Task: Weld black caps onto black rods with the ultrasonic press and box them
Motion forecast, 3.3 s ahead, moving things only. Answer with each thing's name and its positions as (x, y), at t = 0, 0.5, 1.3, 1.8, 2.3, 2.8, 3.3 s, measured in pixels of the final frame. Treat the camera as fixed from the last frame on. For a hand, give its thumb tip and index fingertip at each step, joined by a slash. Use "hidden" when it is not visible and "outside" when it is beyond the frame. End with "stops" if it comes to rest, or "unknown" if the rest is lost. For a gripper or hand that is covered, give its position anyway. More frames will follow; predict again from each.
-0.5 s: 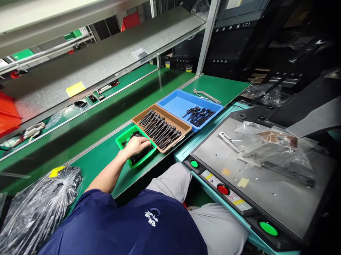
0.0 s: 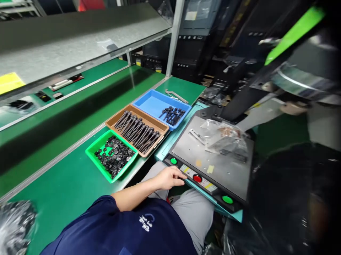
black plastic rod: hidden hidden (199, 196) (199, 197) (201, 198) (199, 196) (203, 215)
small round black cap: hidden hidden (190, 180) (192, 180) (193, 182) (196, 181) (206, 196)
left hand: (186, 185)/(187, 179) (192, 182)/(191, 176) (190, 187)/(192, 178) (191, 183)/(193, 177) (191, 187)/(194, 179) (194, 186)/(196, 180) (206, 200)/(210, 197)

